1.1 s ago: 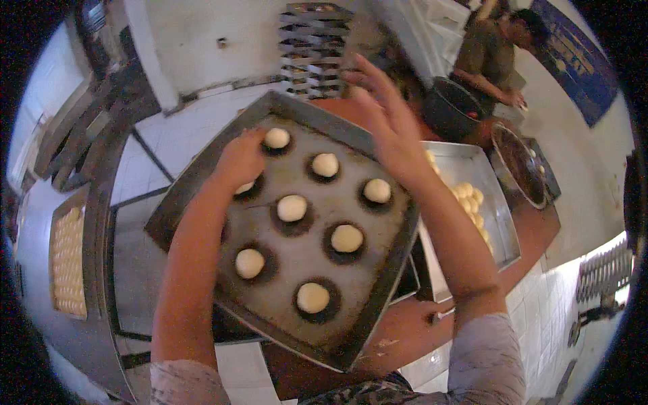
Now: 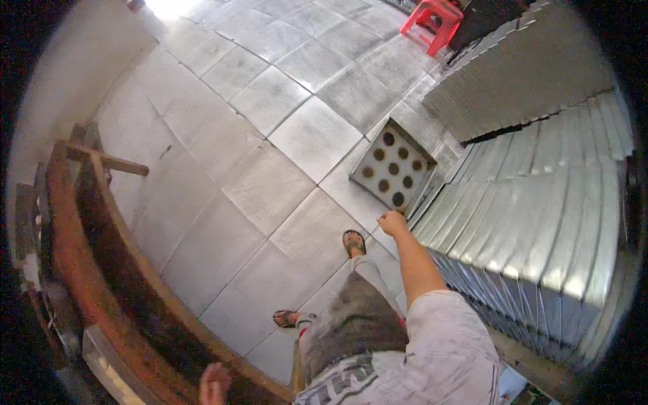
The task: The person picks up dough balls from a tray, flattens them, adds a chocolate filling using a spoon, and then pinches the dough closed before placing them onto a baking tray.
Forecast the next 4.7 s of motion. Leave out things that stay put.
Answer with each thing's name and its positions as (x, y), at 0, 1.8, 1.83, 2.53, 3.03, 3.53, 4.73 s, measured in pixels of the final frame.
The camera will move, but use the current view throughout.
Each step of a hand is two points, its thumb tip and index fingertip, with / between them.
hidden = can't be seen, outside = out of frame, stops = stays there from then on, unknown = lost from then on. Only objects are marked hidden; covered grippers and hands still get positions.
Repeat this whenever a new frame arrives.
large metal baking tray with nine dark spots: hidden (368, 146) (344, 160) hidden outside outside outside
left hand: (227, 380)/(225, 367) (316, 349)/(313, 345) (316, 355)/(312, 351) outside/(324, 402) outside outside (152, 383)/(138, 377)
right hand: (377, 221)/(382, 218) (359, 94)/(374, 92) (360, 91)/(380, 90) unknown

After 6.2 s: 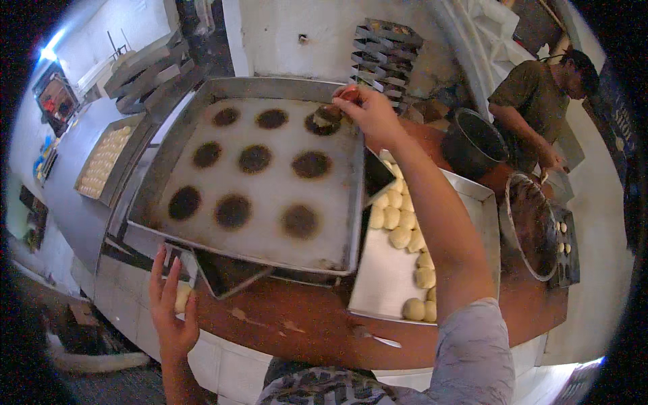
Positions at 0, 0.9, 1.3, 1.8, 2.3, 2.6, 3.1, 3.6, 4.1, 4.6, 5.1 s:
pastry brush with red handle: (339, 104) (227, 152) (193, 179) (165, 185) (461, 66) (498, 136) (486, 143) hidden hidden hidden hidden
metal spoon: (379, 338) (379, 338) (379, 338) (379, 338) (379, 338) (379, 338) (372, 335) (365, 332) (360, 319) (521, 242) (517, 214)
dough ball: (182, 298) hidden hidden hidden (182, 333) (280, 342) (282, 346) (275, 325) (336, 321) (347, 315) (343, 316)
left hand: (191, 293)/(181, 263) (190, 278)/(190, 252) (196, 282)/(195, 256) (191, 279)/(191, 250) (197, 336)/(203, 324) (283, 353)/(284, 318) (287, 348)/(288, 338) (277, 331)/(282, 320) (337, 325)/(340, 311) (350, 317)/(347, 307) (348, 315)/(336, 305)
right hand: (340, 103)/(340, 99) (279, 146)/(274, 145) (242, 167)/(243, 171) (193, 191)/(191, 194) (483, 83)/(479, 72) (495, 126)/(502, 126) (480, 124)/(482, 130) (384, 353)/(383, 335) (361, 350)/(361, 343) (525, 252)/(525, 245) (526, 229)/(524, 229)

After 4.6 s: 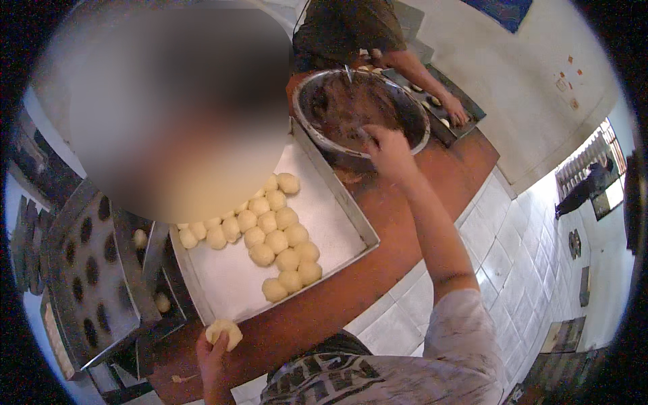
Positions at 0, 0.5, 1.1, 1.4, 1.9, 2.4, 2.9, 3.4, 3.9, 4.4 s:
metal spoon: (367, 138) (359, 110) (260, 311) (227, 345) (228, 360) stops
dough ball: (224, 333) (229, 333) (226, 310) (194, 356) (204, 377) (227, 376) (214, 386) (219, 399) (195, 363) (105, 298)
left hand: (224, 334)/(221, 326) (227, 332)/(219, 327) (228, 317)/(225, 297) (193, 370)/(190, 351) (220, 389)/(192, 364) (210, 363)/(222, 353) (199, 374)/(214, 364) (161, 370)/(204, 341) (213, 361)/(195, 351) (102, 346)/(87, 330)
right hand: (366, 148)/(363, 141) (369, 120)/(369, 121) (277, 321)/(266, 308) (267, 357)/(239, 349) (217, 384)/(195, 366) (234, 376)/(216, 368) (209, 384)/(199, 376) (238, 404)/(228, 401) (216, 373)/(192, 354) (117, 309)/(83, 281)

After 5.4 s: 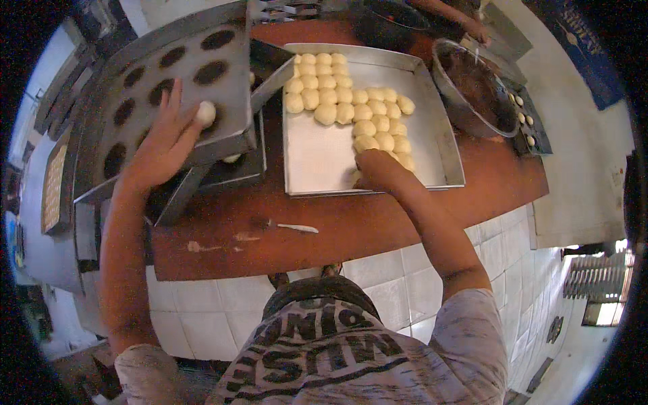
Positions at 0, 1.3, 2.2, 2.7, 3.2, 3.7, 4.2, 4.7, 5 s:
metal spoon: (287, 226) (491, 98) (380, 154) (255, 225) (304, 239) stops
dough ball: (362, 178) (302, 207) (344, 168) (234, 228) (249, 248) (263, 255) (274, 255) (275, 265) (200, 239)
left hand: (192, 126)/(192, 101) (302, 200)/(304, 201) (346, 172)/(340, 166) (238, 236)/(240, 223) (261, 266)/(251, 231) (256, 224)/(273, 221) (265, 227)/(280, 231) (206, 192)/(278, 164) (276, 226)/(250, 188)
right hand: (363, 175)/(364, 170) (488, 99)/(488, 98) (388, 161)/(380, 159) (276, 253)/(258, 230) (273, 247)/(260, 217) (290, 257)/(279, 240) (278, 237)/(277, 228) (302, 266)/(296, 258) (246, 226)/(236, 215)

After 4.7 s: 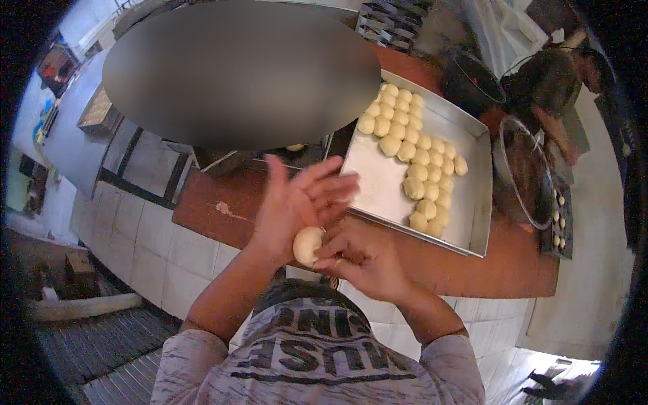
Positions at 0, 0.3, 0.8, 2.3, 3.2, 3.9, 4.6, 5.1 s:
metal baking tray with nine black circles: hidden hidden hidden outside (282, 404) outside (523, 340) (550, 266)
dough ball: (310, 246) (284, 202) (254, 101) hidden hidden hidden (282, 106) (282, 106)
left hand: (279, 159)/(344, 166) (327, 214)/(318, 174) (187, 98)/(187, 75) (338, 278)/(374, 266) (260, 345)/(257, 329) (231, 292)/(231, 283) (267, 294)/(276, 286) (316, 316)/(318, 303)
right hand: (327, 259)/(327, 251) (298, 204)/(293, 190) (170, 94)/(180, 44) (246, 366)/(245, 364) (272, 366)/(273, 366) (296, 404)/outside (483, 341)/(492, 344) (515, 280)/(524, 269)

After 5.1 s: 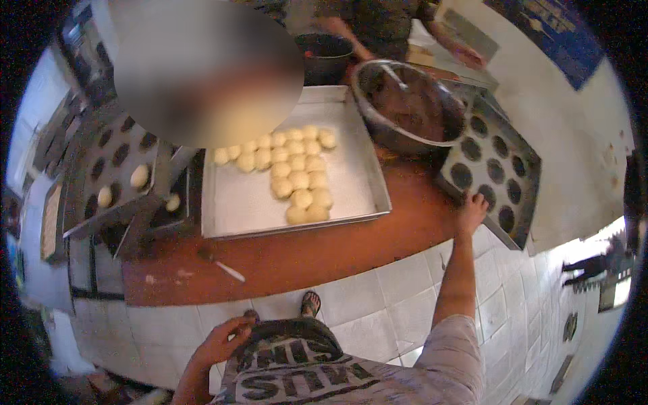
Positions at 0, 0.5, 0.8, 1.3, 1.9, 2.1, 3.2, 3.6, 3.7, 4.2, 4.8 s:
metal baking tray with nine black circles: (493, 170) (450, 4) stops
metal spoon: (222, 265) (222, 265) (222, 265) (219, 257) (217, 264) (308, 186) (291, 176) (180, 274) (172, 282) (197, 271) (158, 269)
dough ball: (281, 187) (276, 187) (234, 202) (159, 291) (199, 273) (186, 269) (204, 239) (167, 277) (154, 275) (147, 273) (151, 283)
left hand: (249, 334)/(251, 323) (247, 324)/(250, 310) (184, 302)/(178, 282) (162, 294)/(168, 289) (194, 266)/(201, 265) (187, 266)/(193, 262) (209, 241)/(210, 224) (159, 273)/(168, 268) (153, 277)/(160, 269) (145, 290)/(147, 266) (138, 262)/(156, 260)
right hand: (466, 206)/(469, 189) (294, 192)/(290, 182) (239, 215)/(230, 202) (230, 275)/(231, 257) (221, 281)/(221, 277) (320, 205)/(317, 203) (300, 194)/(301, 187) (184, 283)/(183, 274) (180, 289)/(177, 276) (211, 287)/(198, 265) (167, 296)/(151, 284)

